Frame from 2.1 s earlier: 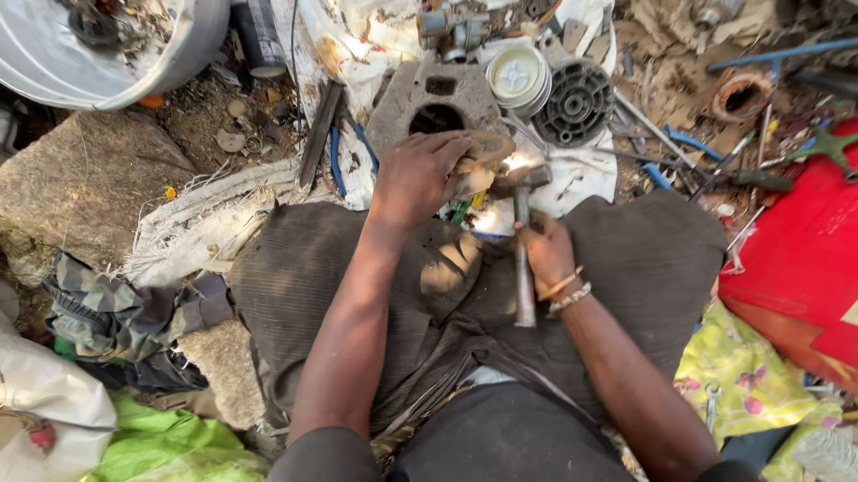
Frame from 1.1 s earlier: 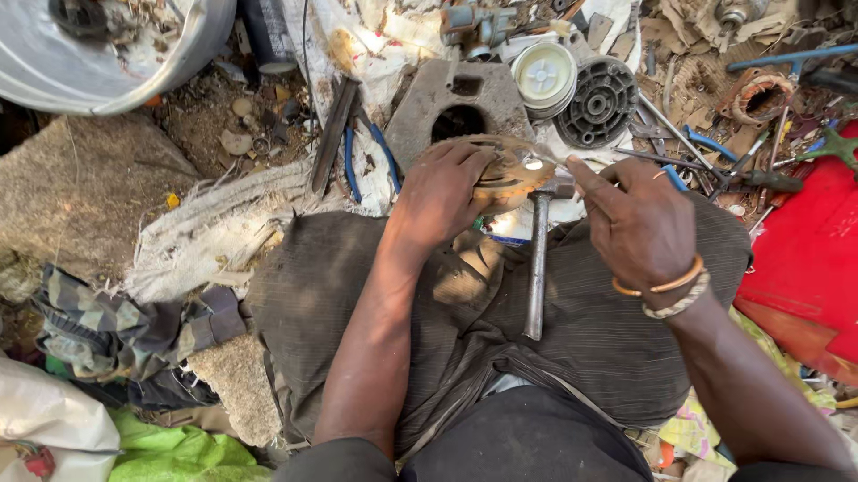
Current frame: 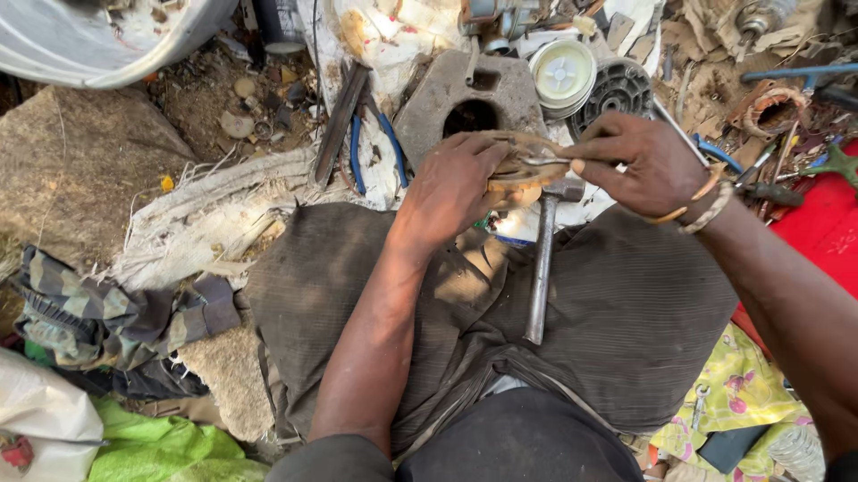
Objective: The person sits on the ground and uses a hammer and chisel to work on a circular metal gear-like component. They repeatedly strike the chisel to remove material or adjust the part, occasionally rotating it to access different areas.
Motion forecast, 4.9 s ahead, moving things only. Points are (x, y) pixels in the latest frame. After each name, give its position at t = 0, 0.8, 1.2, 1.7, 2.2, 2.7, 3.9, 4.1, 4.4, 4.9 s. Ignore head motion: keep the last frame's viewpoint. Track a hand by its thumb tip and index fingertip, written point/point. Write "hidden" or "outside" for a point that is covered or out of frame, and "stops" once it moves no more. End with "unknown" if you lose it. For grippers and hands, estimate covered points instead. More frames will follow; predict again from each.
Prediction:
steel-handled hammer: (546, 241) (546, 241) (546, 241) (546, 241) (532, 234) (625, 244) outside (719, 201) outside (746, 222)
rusty toothed sprocket with hub: (504, 166) (502, 164) (492, 161) (497, 138) (505, 141) (509, 134) (501, 135) (505, 119) (489, 134) (485, 142)
silver combination wrench: (566, 162) (562, 160) (575, 156) (601, 138) (572, 142) (590, 116) (597, 107) (598, 105) (594, 112) (588, 126)
left hand: (515, 200)/(506, 147) (508, 192)/(512, 145) (535, 176)/(540, 157) (545, 135)/(541, 139) (545, 137)/(529, 139) (553, 121)/(529, 125) (523, 126)/(524, 132) (528, 128)/(526, 131) (519, 125)/(520, 128) (526, 130)/(524, 132)
right hand: (572, 178)/(562, 158) (540, 185)/(554, 168) (554, 156)/(568, 108) (721, 129)/(672, 118) (517, 218)/(559, 187) (598, 226)/(605, 199) (807, 255)/(810, 223) (686, 190)/(684, 177) (759, 213)/(753, 204) (689, 173)/(680, 177)

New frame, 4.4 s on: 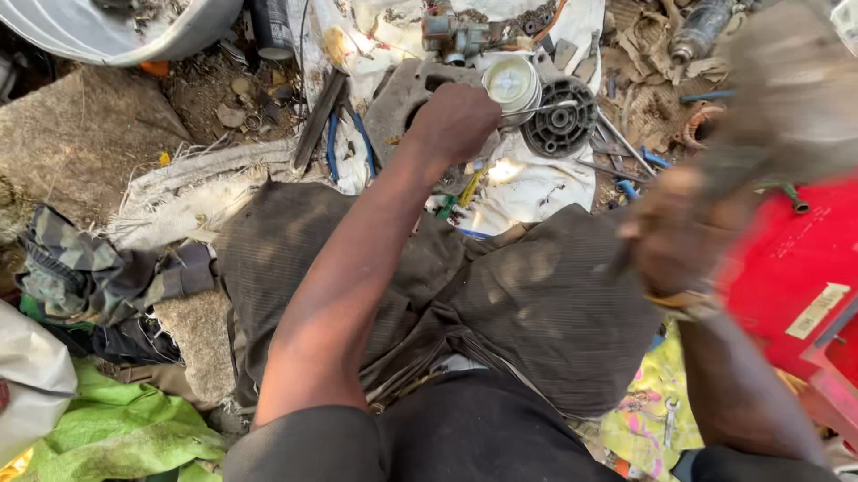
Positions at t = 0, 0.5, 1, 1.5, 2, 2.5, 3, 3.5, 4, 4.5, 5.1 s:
steel-handled hammer: (737, 154) (638, 169) (562, 182) (611, 148) (519, 234) stops
rusty toothed sprocket with hub: (448, 131) (442, 136) (446, 130) (448, 131) (457, 145) (454, 154) (451, 161) (456, 152) (463, 150) (461, 128) (453, 139)
silver combination wrench: (536, 111) (530, 121) (530, 110) (530, 99) (526, 114) (516, 148) (518, 157) (512, 175) (522, 171) (528, 175) (516, 159)
left hand: (472, 123)/(475, 127) (477, 125)/(475, 127) (472, 136)/(475, 137) (472, 127)/(476, 130) (482, 146)/(475, 106) (469, 158)/(461, 118) (456, 163)/(457, 143) (468, 190)/(464, 114) (462, 160)/(484, 111) (454, 148)/(423, 95) (418, 102)/(404, 101)
right hand: (643, 156)/(645, 155) (594, 135)/(591, 143) (548, 181)/(545, 198) (598, 155)/(588, 172) (552, 164)/(592, 134) (531, 147)/(537, 144) (530, 148)/(536, 150) (527, 191)/(522, 170) (530, 178)/(526, 163) (527, 178)/(528, 156) (506, 222)/(522, 209)

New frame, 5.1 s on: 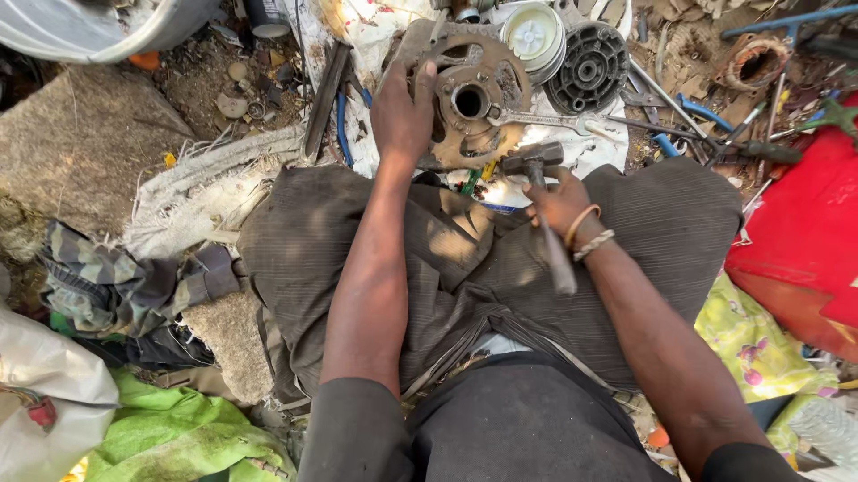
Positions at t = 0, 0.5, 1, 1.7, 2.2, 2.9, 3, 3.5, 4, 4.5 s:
steel-handled hammer: (543, 204) (549, 179) (526, 152) (546, 149) (527, 137) (527, 138) (555, 134) (576, 188) (569, 215) (579, 211)
rusty toothed sprocket with hub: (469, 102) (467, 101) (466, 98) (468, 102) (464, 99) (460, 101) (467, 103) (469, 105) (468, 89) (466, 82)
silver combination wrench: (540, 120) hidden hidden hidden hidden hidden (530, 124) (546, 121) (561, 118) (532, 44)
left hand: (430, 63)/(412, 62) (434, 60)/(413, 71) (428, 64)/(414, 69) (430, 65)/(417, 69) (428, 60)/(417, 58) (428, 57)/(415, 56) (425, 58)/(414, 61) (434, 68)/(416, 65) (498, 143)/(518, 104) (504, 61)/(510, 55)
right hand: (527, 188)/(542, 171) (534, 187)/(570, 150) (517, 153)/(553, 107) (535, 148)/(561, 113) (516, 146)/(545, 95) (523, 151)/(547, 101) (528, 134)/(563, 86) (566, 196)/(588, 159) (552, 209)/(558, 182) (557, 208)/(571, 178)

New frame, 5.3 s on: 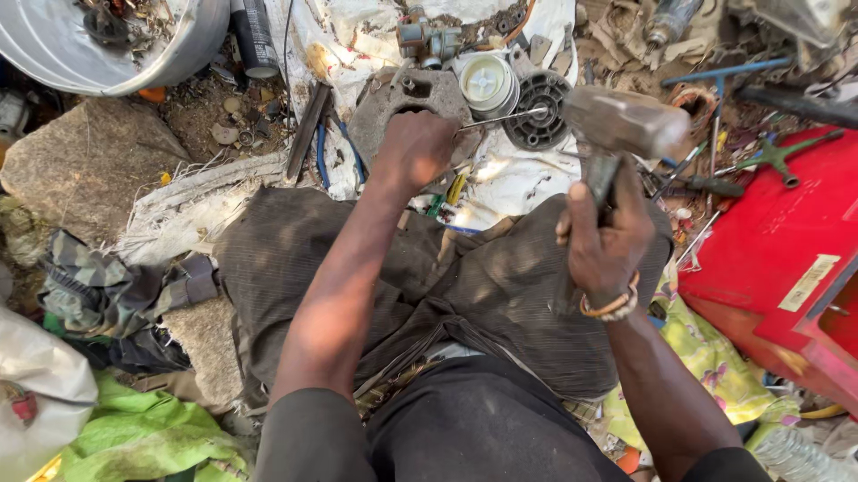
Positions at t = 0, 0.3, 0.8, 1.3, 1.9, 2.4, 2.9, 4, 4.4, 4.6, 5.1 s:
steel-handled hammer: (601, 181) (554, 163) (579, 127) (559, 151) (569, 170) (633, 125) (598, 142) (488, 227) stops
rusty toothed sprocket with hub: (426, 145) (426, 141) (427, 140) (421, 158) (419, 147) (415, 146) (422, 151) (418, 159) (422, 162) (425, 163) (423, 155)
silver combination wrench: (504, 118) (494, 114) (497, 106) (490, 136) (489, 129) (484, 119) hidden hidden (478, 129) (485, 130) (459, 203)
left hand: (446, 147)/(445, 145) (450, 140)/(444, 141) (441, 140)/(438, 146) (433, 143)/(436, 142) (443, 141)/(440, 138) (441, 143)/(439, 137) (437, 146)/(435, 143) (441, 229)/(424, 136) (399, 145)/(360, 116) (399, 146)/(372, 127) (374, 137)/(377, 133)
right hand: (573, 188)/(600, 150) (538, 164)/(563, 127) (568, 132)/(600, 89) (541, 145)/(555, 144) (565, 163)/(559, 156) (596, 150)/(595, 146) (571, 157)/(568, 155) (474, 128)/(487, 115) (473, 124)/(483, 118) (485, 115)/(488, 112) (457, 214)/(468, 194)

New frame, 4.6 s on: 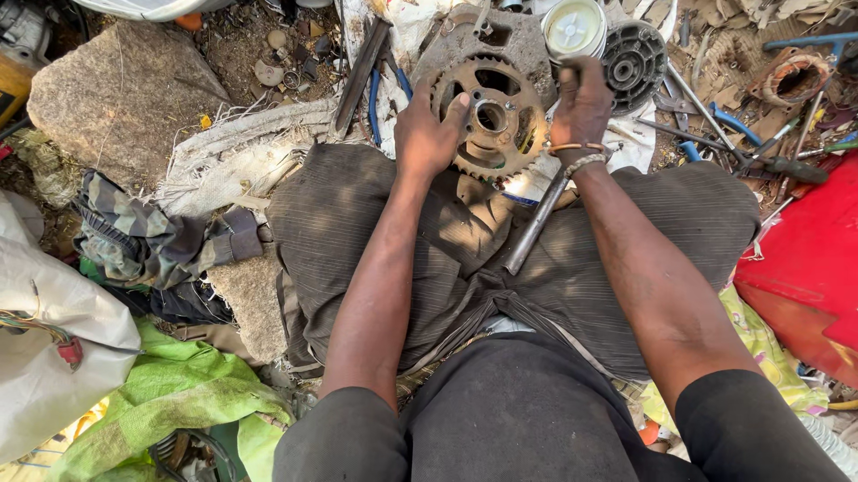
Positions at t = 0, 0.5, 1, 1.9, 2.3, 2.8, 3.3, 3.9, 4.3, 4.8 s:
rusty toothed sprocket with hub: (489, 118) (487, 108) (487, 95) (481, 104) (482, 90) (485, 80) (491, 84) (477, 86) stops
silver combination wrench: (563, 83) (522, 173) (654, 142) stops
dark steel chisel: (359, 78) (359, 78) (359, 78) (359, 78) (356, 64) (332, 46) (300, 52) (284, 28) (292, 23) (300, 32)
left hand: (467, 98)/(436, 72) (439, 85)/(440, 79) (442, 88)/(426, 65) (351, 76)/(327, 59) (350, 82)/(336, 65) (327, 56)/(288, 31) (283, 20)/(291, 28) outside outside (312, 13)/(301, 21)
right hand: (565, 66)/(569, 62) (525, 182)/(540, 160) (644, 154)/(663, 127) (552, 157)/(557, 143) (521, 119)/(514, 131) (520, 97)/(519, 102) (510, 125)/(511, 113) (441, 11)/outside (450, 5)/(447, 7) outside

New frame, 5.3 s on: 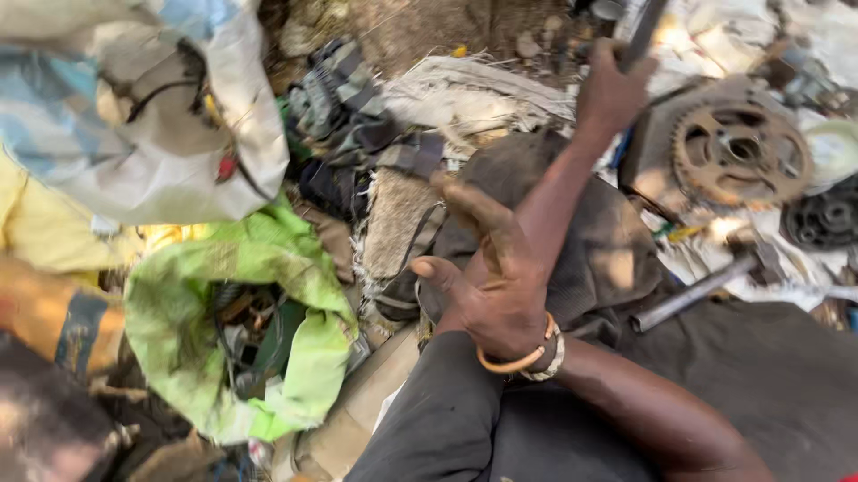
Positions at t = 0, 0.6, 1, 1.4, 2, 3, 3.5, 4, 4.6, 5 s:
dark steel chisel: (635, 47) (597, 63) (612, 63) (620, 59) (604, 69) (603, 41) (608, 48) (587, 57) (722, 102) (781, 273)
left hand: (575, 63)/(538, 52) (615, 52)/(605, 63) (636, 43)/(620, 49) (652, 33)/(637, 38) (640, 40)/(626, 41) (637, 22)/(624, 33) (642, 26)/(629, 42) (629, 41)/(628, 33) (771, 113)/(776, 92) (813, 326)/(850, 307)
right hand: (428, 269)/(456, 203) (660, 327)/(660, 319) (631, 301)/(629, 296) outside outside (717, 266)/(717, 248) (751, 143)/(764, 94) (718, 291)/(714, 285) (648, 249)/(693, 233) (738, 304)/(735, 284)

